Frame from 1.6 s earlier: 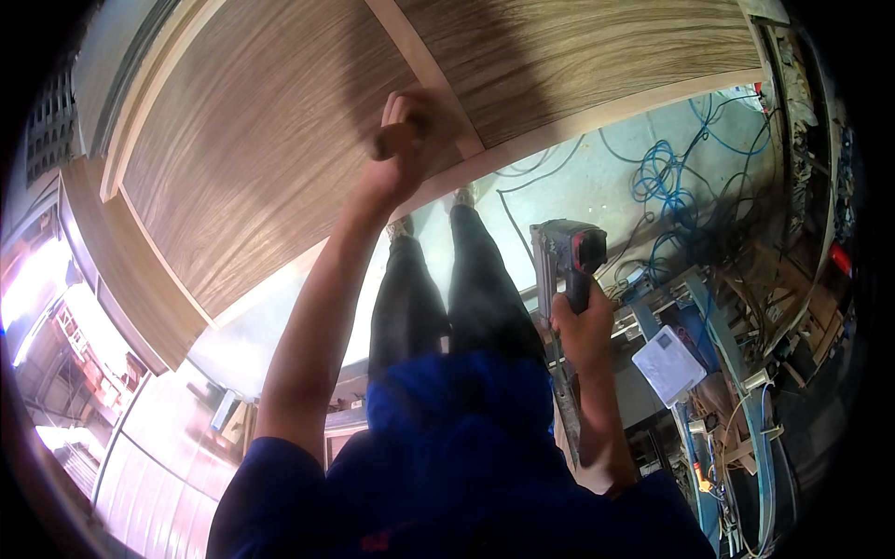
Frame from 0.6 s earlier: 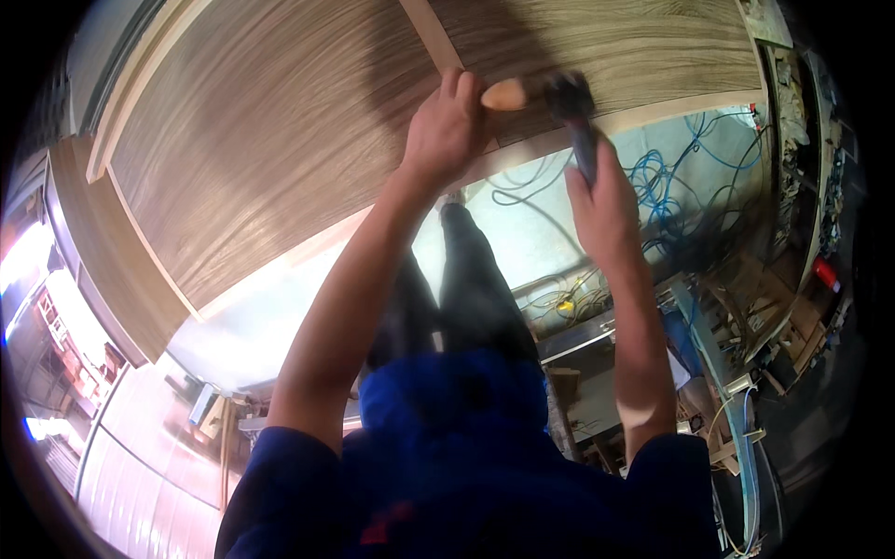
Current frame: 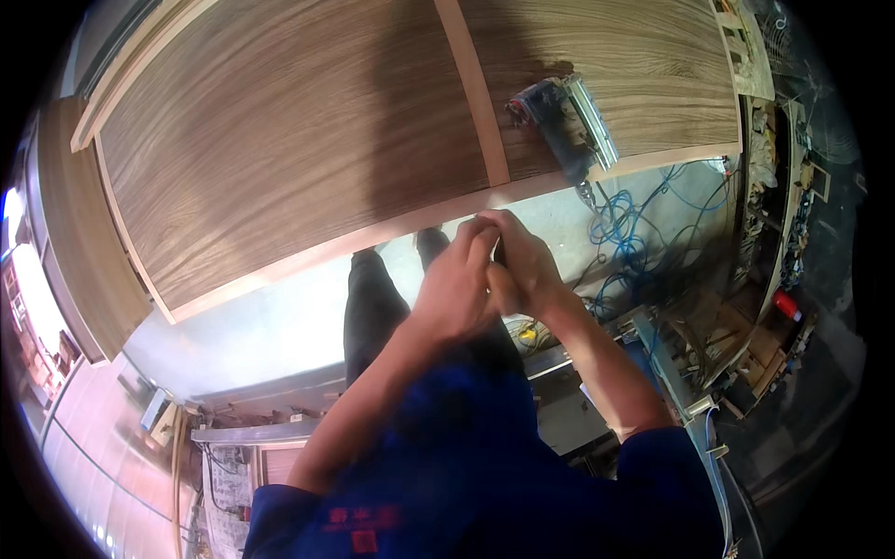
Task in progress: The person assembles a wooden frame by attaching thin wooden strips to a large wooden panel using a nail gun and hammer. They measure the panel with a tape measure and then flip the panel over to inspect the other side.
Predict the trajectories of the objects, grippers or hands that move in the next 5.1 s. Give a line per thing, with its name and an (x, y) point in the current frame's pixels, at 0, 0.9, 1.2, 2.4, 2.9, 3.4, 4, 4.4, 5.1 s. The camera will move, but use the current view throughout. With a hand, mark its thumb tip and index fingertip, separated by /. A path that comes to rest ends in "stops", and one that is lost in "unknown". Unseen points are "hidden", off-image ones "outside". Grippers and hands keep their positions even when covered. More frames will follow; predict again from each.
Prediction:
gray and red pneumatic nail gun: (564, 123) (564, 123) (564, 123) (564, 123) (574, 168) (528, 205) (553, 243) (484, 282) (177, 316)
wooden-handled putty knife: (499, 273) (505, 143) (516, 134) (499, 147) (459, 164) (467, 168) (495, 157) (316, 313) (198, 351)
left hand: (499, 277)/(498, 232) (317, 196)/(279, 164) (313, 196)/(277, 164) (494, 159)/(495, 131) (473, 171)/(468, 148) (474, 171)/(473, 146) (500, 162)/(496, 143) (326, 324)/(330, 303) (196, 342)/(206, 347)
right hand: (474, 257)/(484, 213) (495, 138)/(496, 134) (496, 133)/(495, 127) (518, 160)/(521, 138) (570, 197)/(582, 178) (533, 242)/(541, 232) (543, 281)/(550, 268) (502, 312)/(504, 286) (213, 325)/(213, 311)

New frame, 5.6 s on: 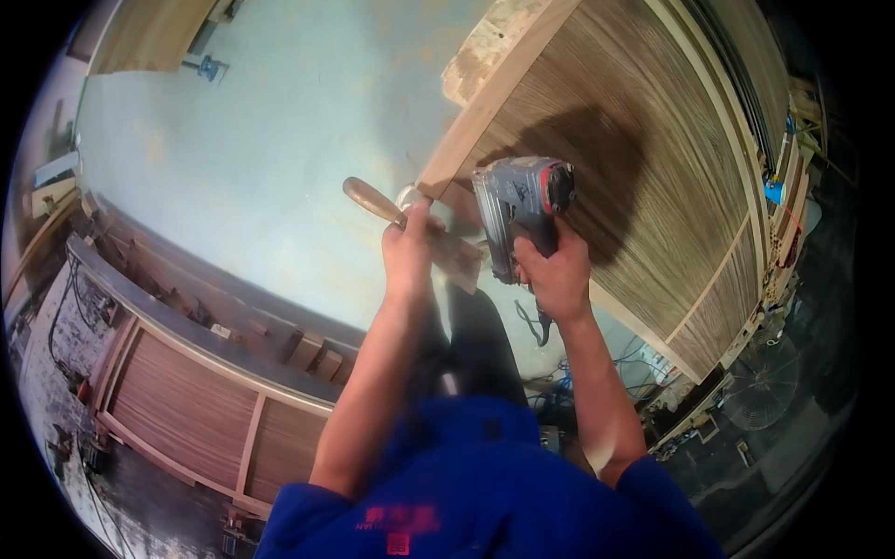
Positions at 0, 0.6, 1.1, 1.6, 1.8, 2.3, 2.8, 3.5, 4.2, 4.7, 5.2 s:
gray and red pneumatic nail gun: (523, 210) (517, 200) (521, 218) (527, 226) (537, 240) (617, 363) (667, 376) (670, 365) (638, 348) (627, 365) (636, 355)
wooden-handled putty knife: (424, 232) (432, 251) (416, 271) (406, 283) (403, 293) (511, 319) (617, 317) (620, 312) (594, 296) (589, 296) (582, 324)
left hand: (422, 201)/(438, 208) (428, 218)/(448, 215) (411, 241)/(436, 225) (399, 256)/(422, 241) (393, 266)/(416, 251) (517, 298)/(529, 295) (633, 307)/(616, 306) (634, 301)/(619, 307) (600, 295)/(610, 288) (585, 291)/(601, 284) (587, 309)/(604, 300)
right hand: (522, 242)/(521, 225) (519, 234)/(519, 225) (524, 254)/(525, 246) (520, 266)/(523, 248) (531, 279)/(533, 263) (597, 383)/(599, 372) (650, 384)/(647, 381) (655, 376)/(652, 371) (621, 366)/(623, 363) (606, 382)/(607, 371) (615, 369)/(614, 362)

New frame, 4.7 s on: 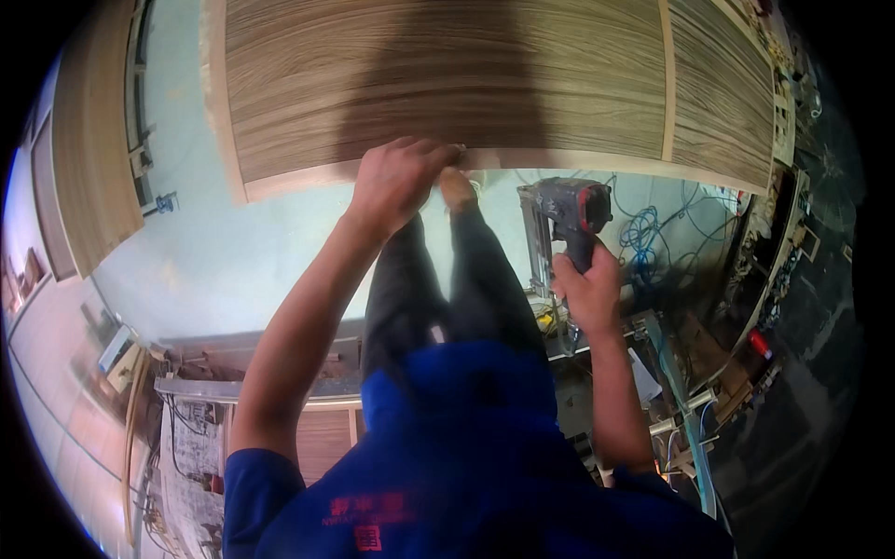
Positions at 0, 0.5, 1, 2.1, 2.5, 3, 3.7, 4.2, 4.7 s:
gray and red pneumatic nail gun: (566, 221) (573, 203) (557, 177) (557, 178) (552, 179) (556, 181) (572, 185) (581, 207) (549, 190)
wooden-handled putty knife: (450, 170) (460, 206) (453, 139) (455, 121) (456, 116) (455, 113) (460, 111) (478, 106) (355, 252)
left hand: (439, 170)/(457, 149) (455, 186)/(472, 163) (437, 152)/(443, 146) (454, 136)/(444, 133) (457, 133)/(453, 126) (456, 131)/(447, 128) (454, 130)/(442, 133) (472, 132)/(471, 121) (373, 248)/(385, 245)
right hand: (558, 257)/(559, 241) (564, 234)/(564, 225) (552, 210)/(552, 209) (548, 210)/(547, 206) (543, 209)/(544, 209) (547, 210)/(547, 208) (561, 217)/(560, 208) (580, 238)/(578, 226) (562, 223)/(555, 205)

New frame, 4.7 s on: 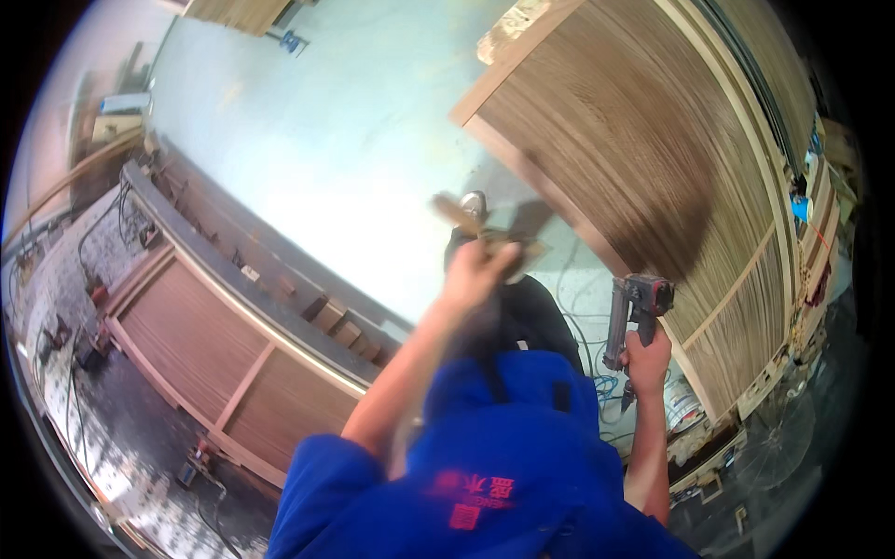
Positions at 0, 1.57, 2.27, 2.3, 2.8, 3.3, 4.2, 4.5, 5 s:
gray and red pneumatic nail gun: (638, 307) (754, 175) (752, 145) (752, 145) (750, 153) (738, 171) (655, 66) (634, 42) (608, 28)
wooden-handled putty knife: (489, 238) (716, 92) (718, 102) (718, 102) (720, 110) (708, 108) (569, 48) (564, 48) (536, 25)
left hand: (512, 248)/(513, 253) (716, 90)/(723, 91) unknown
right hand: (631, 332)/(633, 319) (751, 184)/(750, 188) (747, 150)/(746, 156) (747, 150)/(746, 155) (744, 158)/(742, 161) (735, 187)/(737, 191) (654, 84)/(652, 81) (637, 63)/(637, 63) (614, 49)/(609, 47)

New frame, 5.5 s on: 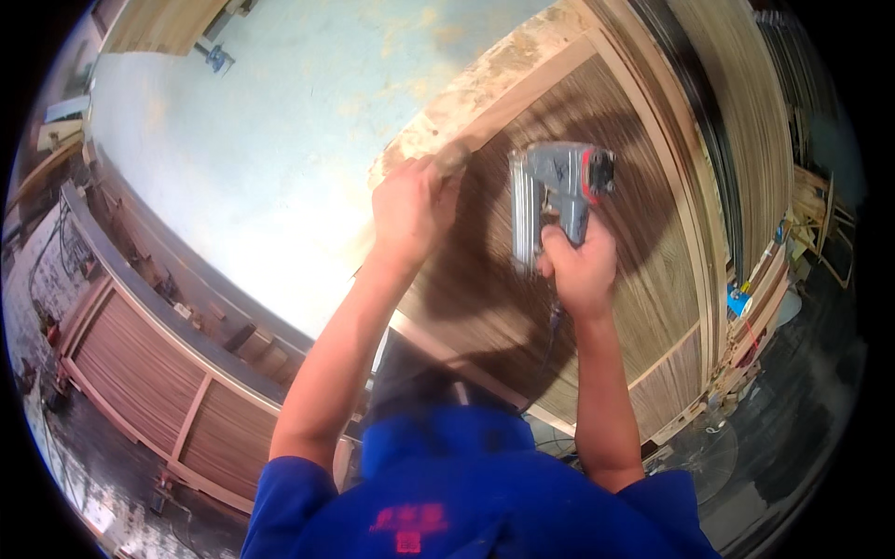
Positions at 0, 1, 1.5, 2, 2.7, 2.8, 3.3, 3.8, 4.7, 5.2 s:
gray and red pneumatic nail gun: (559, 189) (594, 441) (603, 438) (616, 431) (632, 419) (644, 424) (660, 406) (662, 400) (644, 421) (638, 423)
wooden-handled putty knife: (453, 162) (594, 396) (609, 385) (606, 394) (600, 389) (602, 395) (604, 396) (626, 410) (615, 406) (613, 393)
left hand: (456, 171)/(445, 173) (601, 400)/(593, 396) (602, 388)/(610, 375) (601, 393)/(605, 388) (594, 389)/(603, 375) (595, 391)/(601, 381) (597, 391)/(602, 384) (635, 410)/(639, 408) (618, 404)/(621, 395) (618, 390)/(616, 387)
right hand: (549, 229)/(548, 221) (584, 454)/(586, 447) (594, 450)/(596, 441) (607, 443)/(608, 435) (622, 432)/(620, 430) (635, 438)/(631, 433) (644, 419)/(659, 409) (646, 415)/(654, 406) (638, 432)/(641, 420) (633, 435)/(633, 424)

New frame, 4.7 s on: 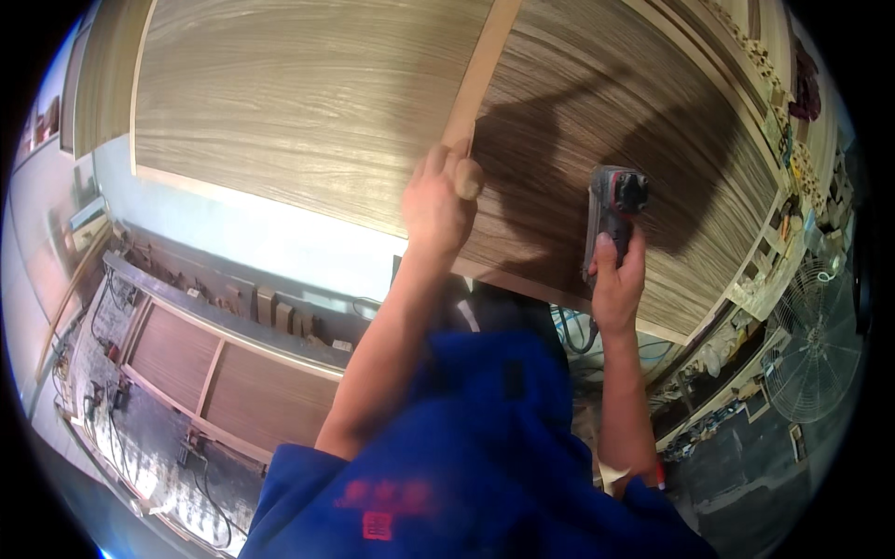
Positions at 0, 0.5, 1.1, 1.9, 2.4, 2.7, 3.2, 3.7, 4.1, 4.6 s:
gray and red pneumatic nail gun: (615, 207) (608, 220) (599, 214) (541, 126) (536, 119) (535, 111) (499, 91) (599, 254) (607, 382) (724, 343)
wooden-handled putty knife: (467, 170) (469, 154) (472, 159) (452, 142) (461, 149) (462, 151) (468, 153) (487, 171) (532, 245) (613, 240)
left hand: (470, 164)/(469, 146) (471, 143)/(468, 141) (473, 156)/(474, 125) (468, 140)/(464, 135) (472, 142)/(465, 140) (472, 142)/(467, 138) (476, 150)/(473, 135) (485, 155)/(492, 141) (551, 272)/(539, 255) (618, 259)/(607, 245)
right hand: (606, 234)/(614, 211) (599, 248)/(606, 229) (588, 242)/(600, 221) (541, 159)/(541, 158) (537, 151)/(535, 152) (536, 146)/(535, 143) (516, 129)/(527, 132) (594, 291)/(601, 269) (589, 400)/(591, 396) (708, 356)/(711, 353)

